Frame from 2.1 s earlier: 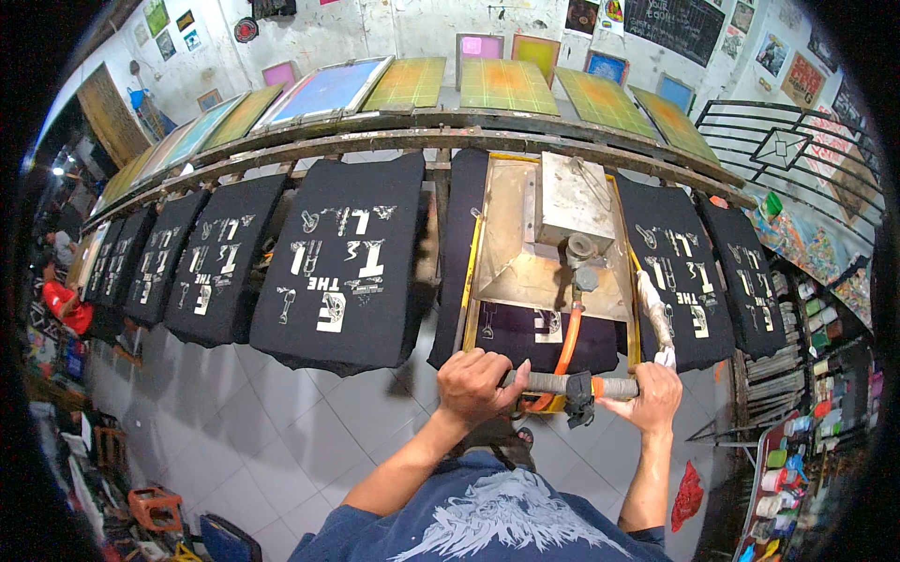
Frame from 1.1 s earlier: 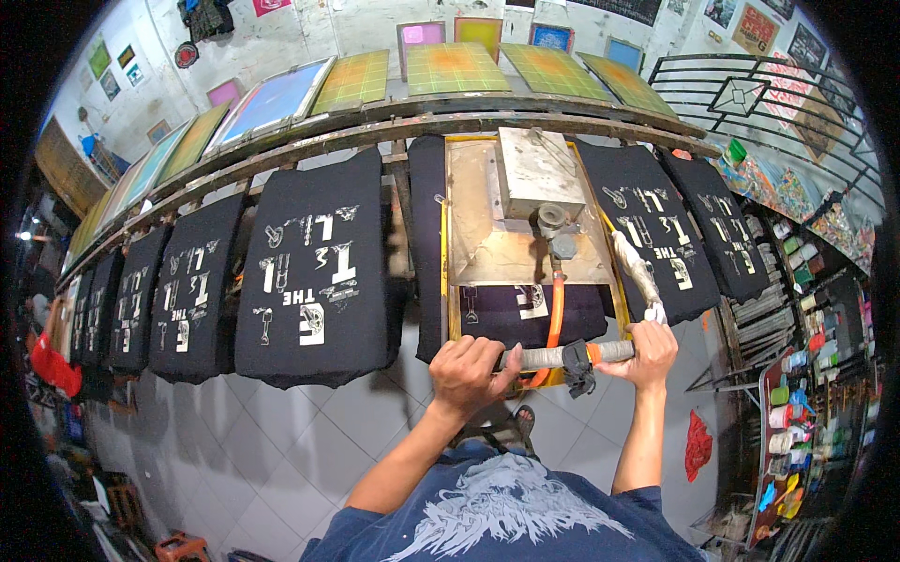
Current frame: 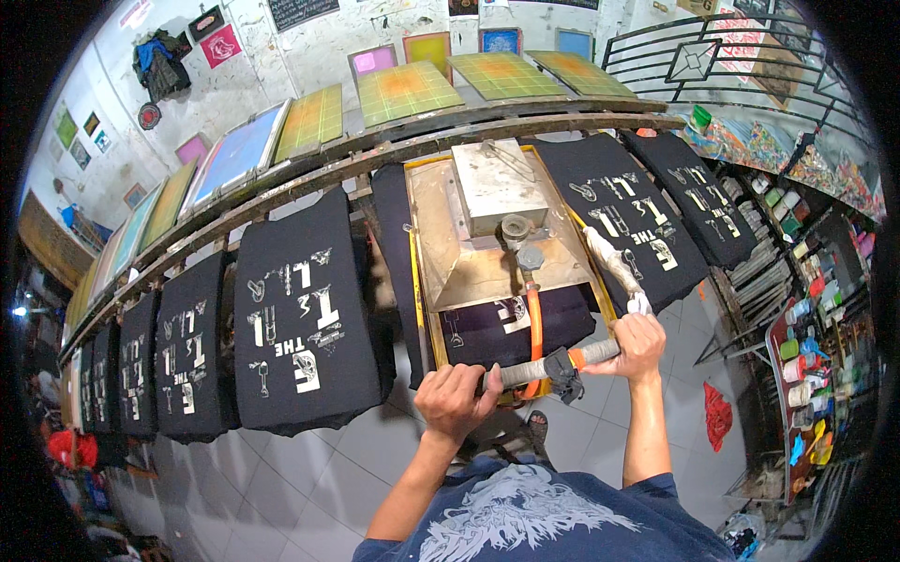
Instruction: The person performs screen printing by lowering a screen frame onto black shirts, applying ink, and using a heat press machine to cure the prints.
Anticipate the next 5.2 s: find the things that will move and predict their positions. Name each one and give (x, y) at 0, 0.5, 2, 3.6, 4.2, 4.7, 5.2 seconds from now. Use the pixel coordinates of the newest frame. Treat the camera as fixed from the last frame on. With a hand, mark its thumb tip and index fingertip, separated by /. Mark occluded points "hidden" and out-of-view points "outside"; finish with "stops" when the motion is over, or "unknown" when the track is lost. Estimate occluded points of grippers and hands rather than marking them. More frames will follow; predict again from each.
yellow-framed metal heat curing machine: (506, 257) (507, 256) (470, 269) (476, 269) (472, 264) (478, 263) (456, 268)
left hand: (494, 367)/(479, 378) (494, 366)/(481, 378) (436, 392)/(432, 415) (427, 395)/(431, 416) (411, 394)/(417, 416) (415, 396)/(419, 421) (442, 394)/(442, 413)
right hand: (576, 363)/(619, 335) (576, 363)/(621, 336) (552, 384)/(594, 364) (550, 347)/(581, 338) (538, 343)/(567, 332) (540, 343)/(567, 332) (549, 334)/(579, 331)

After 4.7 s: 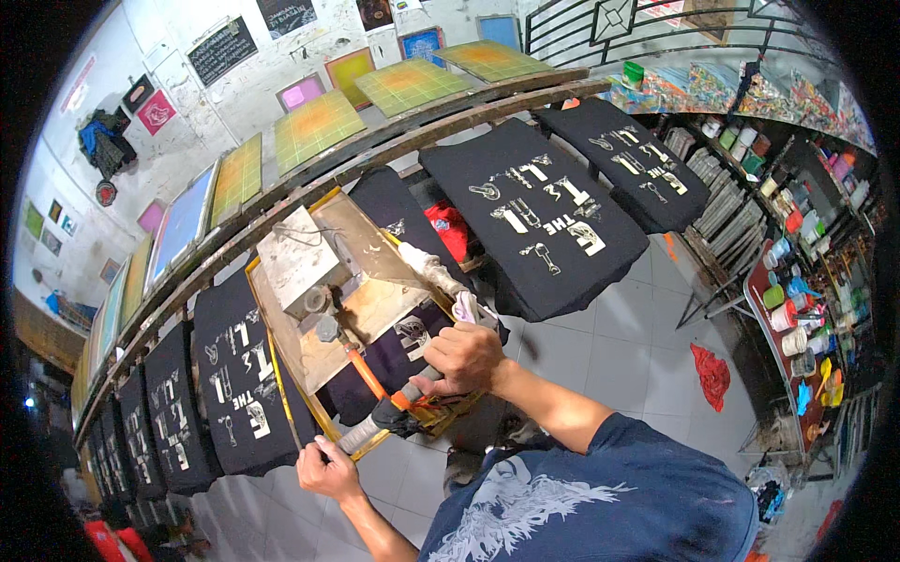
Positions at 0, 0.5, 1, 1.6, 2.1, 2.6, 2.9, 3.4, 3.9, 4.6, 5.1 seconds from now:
yellow-framed metal heat curing machine: (342, 312) (324, 320) (317, 325) (315, 328) (319, 326) (322, 322) (322, 317) (330, 315) (325, 320) (328, 394) (324, 402)
left hand: (316, 437)/(326, 456) (336, 433)/(341, 449) (345, 430)/(346, 444) (343, 430)/(343, 442) (341, 431)/(343, 444) (337, 436)/(340, 451) (336, 441)/(340, 458) (331, 448)/(337, 466) (343, 434)/(341, 457) (301, 486)/(295, 494) (258, 440)/(253, 437)
right hand: (412, 378)/(443, 362) (426, 366)/(459, 357) (437, 357)/(464, 350) (442, 352)/(460, 348) (439, 356)/(461, 350) (429, 361)/(459, 357) (425, 369)/(459, 363) (422, 377)/(458, 369) (427, 359)/(456, 358) (422, 496)/(441, 511) (341, 528)/(356, 516)

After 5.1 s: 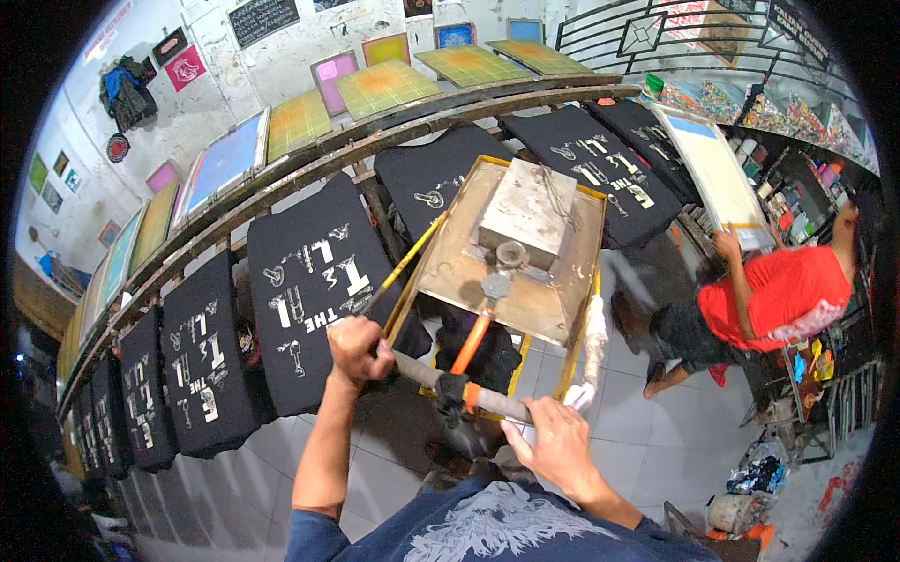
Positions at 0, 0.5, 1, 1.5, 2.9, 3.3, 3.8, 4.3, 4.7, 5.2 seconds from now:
yellow-framed metal heat curing machine: (503, 274) (486, 277) (494, 259) stops
left hand: (382, 344)/(375, 342) (358, 329)/(346, 338) (376, 309)/(361, 316) (380, 305)/(366, 315) (380, 303)/(369, 311) stops
right hand: (506, 425)/(525, 403) (487, 429)/(512, 422) (486, 412)/(518, 414) (530, 380)/(537, 391) (518, 377)/(518, 399) stops

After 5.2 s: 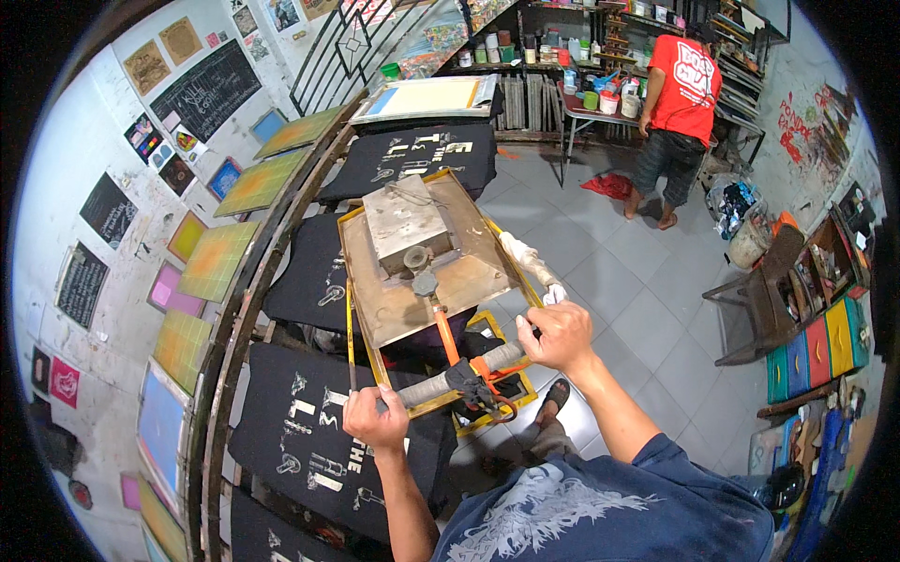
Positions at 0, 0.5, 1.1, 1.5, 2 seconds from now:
left hand: (379, 385)/(381, 399) (378, 384)/(380, 398) (378, 381)/(378, 395) (372, 378)/(373, 393) (360, 371)/(357, 386)
right hand: (521, 319)/(539, 330) (520, 319)/(536, 329) (519, 318)/(534, 328) (514, 317)/(528, 326) (493, 325)/(515, 325)

